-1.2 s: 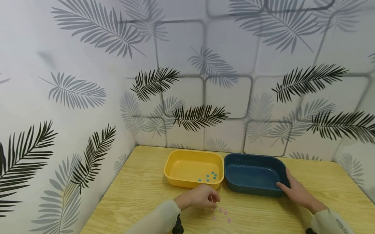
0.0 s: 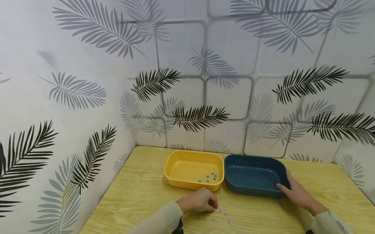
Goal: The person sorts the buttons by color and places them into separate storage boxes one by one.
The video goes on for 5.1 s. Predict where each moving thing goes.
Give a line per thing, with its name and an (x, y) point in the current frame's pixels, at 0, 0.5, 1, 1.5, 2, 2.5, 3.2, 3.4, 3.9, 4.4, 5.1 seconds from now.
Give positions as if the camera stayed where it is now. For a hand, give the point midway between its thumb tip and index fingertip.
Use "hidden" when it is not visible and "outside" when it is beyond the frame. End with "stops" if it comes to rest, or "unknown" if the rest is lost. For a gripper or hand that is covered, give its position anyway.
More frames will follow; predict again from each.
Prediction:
small pink button: (215, 209) (216, 209) (215, 210) (217, 206) (222, 199) (226, 183) (224, 166) (226, 165) (228, 167) (231, 169) (234, 170)
left hand: (215, 203) (215, 203) (214, 203) (216, 198) (220, 192) (225, 178) (223, 162) (224, 162) (226, 163) (229, 164) (231, 165)

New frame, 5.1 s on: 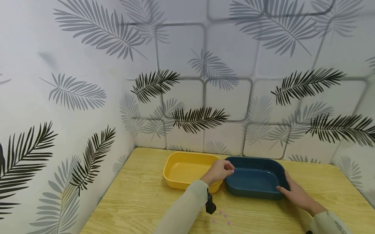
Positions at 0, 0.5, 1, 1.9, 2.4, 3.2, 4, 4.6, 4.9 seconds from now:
small pink button: (233, 171) (233, 171) (230, 181) stops
small pink button: (213, 221) (213, 221) (213, 221) (213, 221) (213, 221) (215, 221) (217, 220) (219, 211) (220, 207)
left hand: (231, 167) (230, 166) (231, 168) (218, 201) (214, 212) (214, 213) (215, 211) (217, 203) (219, 199)

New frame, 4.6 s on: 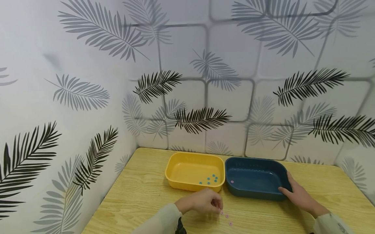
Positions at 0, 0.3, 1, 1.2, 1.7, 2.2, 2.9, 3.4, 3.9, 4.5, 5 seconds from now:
small pink button: (221, 211) (222, 207) (229, 195) (232, 193) (236, 186) (237, 180) (240, 178) (240, 177) (241, 178) (238, 188) (238, 188)
left hand: (219, 204) (221, 200) (227, 189) (230, 186) (233, 180) (234, 176) (238, 173) (238, 173) (238, 174) (237, 171) (232, 177)

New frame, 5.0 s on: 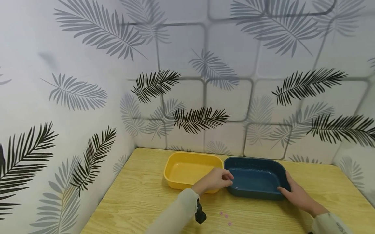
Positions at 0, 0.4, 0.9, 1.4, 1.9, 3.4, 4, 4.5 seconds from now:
small pink button: (221, 213) (221, 213) (221, 213) (221, 213) (222, 214) (222, 214) (222, 210) (230, 205)
left hand: (230, 177) (225, 187) (218, 201) (220, 207) (221, 207) (220, 206) (221, 202) (228, 198)

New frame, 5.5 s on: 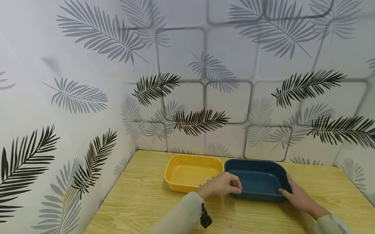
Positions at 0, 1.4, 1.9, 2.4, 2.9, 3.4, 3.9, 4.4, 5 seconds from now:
small pink button: (240, 191) (244, 181) (244, 180) (244, 179) (244, 178) (242, 189) stops
left hand: (238, 186) (241, 176) (241, 175) (241, 174) (240, 173) (240, 172) (241, 181) (233, 187) (228, 202)

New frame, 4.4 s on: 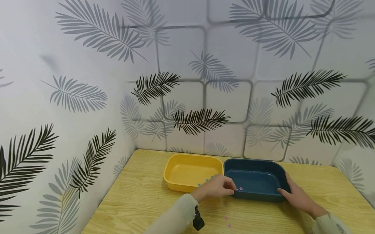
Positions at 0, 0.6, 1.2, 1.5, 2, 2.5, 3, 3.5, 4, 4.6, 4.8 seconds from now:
small pink button: (226, 218) (226, 218) (226, 218) (227, 217) (227, 218) (228, 218) (229, 216) (231, 208) (238, 200) (249, 189) (251, 186)
left hand: (232, 187) (227, 201) (224, 209) (225, 210) (225, 210) (225, 210) (225, 208) (228, 202) (235, 194) (246, 184) (248, 181)

